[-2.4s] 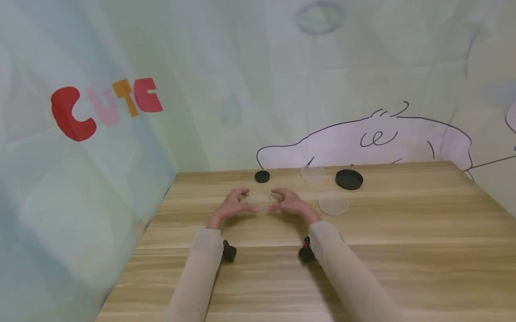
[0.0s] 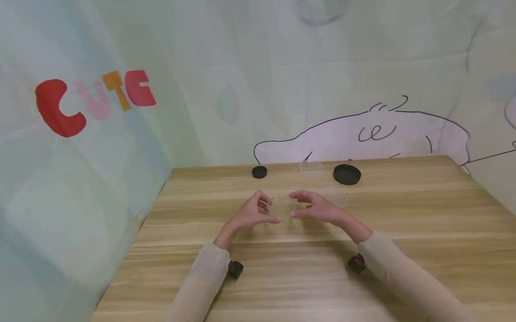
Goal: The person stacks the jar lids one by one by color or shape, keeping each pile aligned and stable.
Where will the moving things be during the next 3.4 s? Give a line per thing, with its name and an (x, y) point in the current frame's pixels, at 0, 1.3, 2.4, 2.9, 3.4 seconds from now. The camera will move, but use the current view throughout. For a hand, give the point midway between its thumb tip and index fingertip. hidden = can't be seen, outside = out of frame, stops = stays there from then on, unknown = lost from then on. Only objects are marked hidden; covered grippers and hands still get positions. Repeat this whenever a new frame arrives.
clear round lid: (281, 207) (269, 200) (262, 201) stops
left hand: (266, 210) (253, 202) (249, 202) (246, 203) (259, 181)
right hand: (280, 203) (268, 196) (261, 197) (264, 194) (289, 167)

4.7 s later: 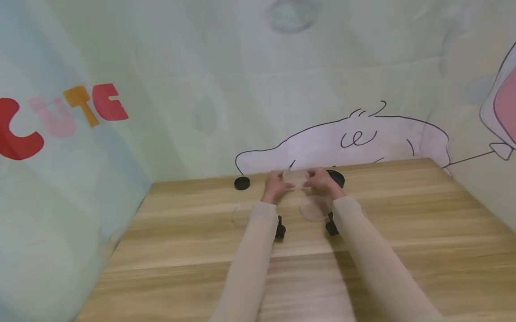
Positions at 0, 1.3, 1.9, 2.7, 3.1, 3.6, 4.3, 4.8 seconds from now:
frosted translucent lid: (295, 178) (312, 200) (314, 206) (314, 208) stops
left hand: (281, 178) (294, 198) (297, 208) (297, 209) (297, 209) (297, 206) (258, 187) (229, 196)
right hand: (294, 179) (313, 197) (314, 206) (313, 207) (314, 206) (315, 199) (278, 185) (246, 197)

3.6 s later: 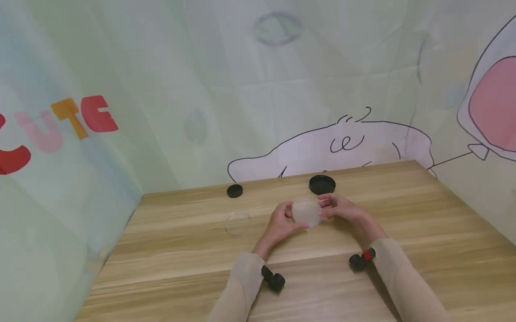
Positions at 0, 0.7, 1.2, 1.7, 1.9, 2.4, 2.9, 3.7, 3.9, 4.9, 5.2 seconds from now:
clear round lid: (237, 224) (237, 224) (237, 224) (237, 224) (237, 224) (236, 222) (236, 221) (244, 199) (259, 193) (304, 205) (305, 208)
left hand: (290, 211) (251, 193) (223, 203) (220, 212) (221, 218) (223, 222) (224, 222) (229, 200) (244, 194) (290, 203) (292, 204)
right hand: (308, 204) (270, 191) (239, 204) (242, 212) (239, 216) (237, 218) (237, 219) (245, 196) (260, 191) (303, 201) (304, 202)

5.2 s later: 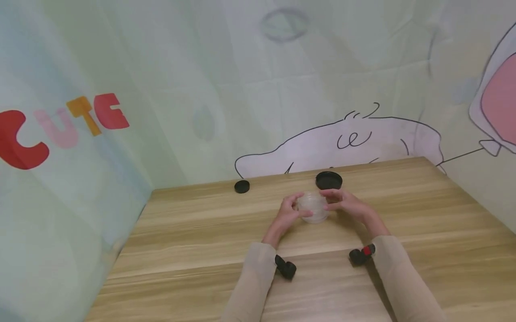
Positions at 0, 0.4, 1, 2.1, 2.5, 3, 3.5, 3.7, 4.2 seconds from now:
large black lid: (329, 181) (329, 181) (329, 181) (329, 181) (329, 181) (326, 183) (323, 182) (324, 176) (305, 167)
left hand: (298, 201) (298, 201) (297, 201) (301, 176) (302, 181) (305, 184) (303, 182) (302, 177) (282, 167)
right hand: (310, 199) (310, 200) (311, 200) (326, 173) (332, 178) (325, 184) (322, 182) (323, 176) (307, 168)

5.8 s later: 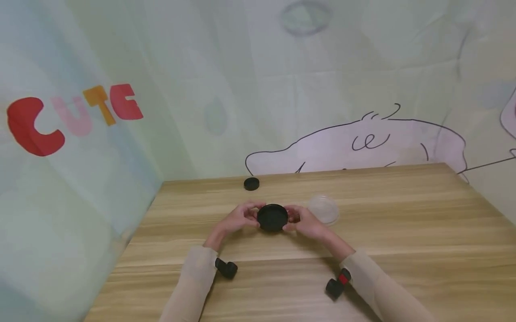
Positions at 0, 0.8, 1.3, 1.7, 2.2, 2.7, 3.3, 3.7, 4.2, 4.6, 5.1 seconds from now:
small black lid: (252, 183) (252, 183) (252, 183) (252, 183) (255, 187) (258, 185) (261, 185) (262, 181) (267, 198) (271, 207) (271, 211)
left hand: (254, 214) (253, 216) (240, 186) (237, 183) (242, 185) (245, 185) (247, 186) (248, 181) (255, 197) (258, 205) (259, 209)
right hand: (274, 217) (275, 219) (257, 183) (254, 179) (252, 186) (255, 187) (254, 186) (259, 182) (268, 200) (270, 206) (270, 210)

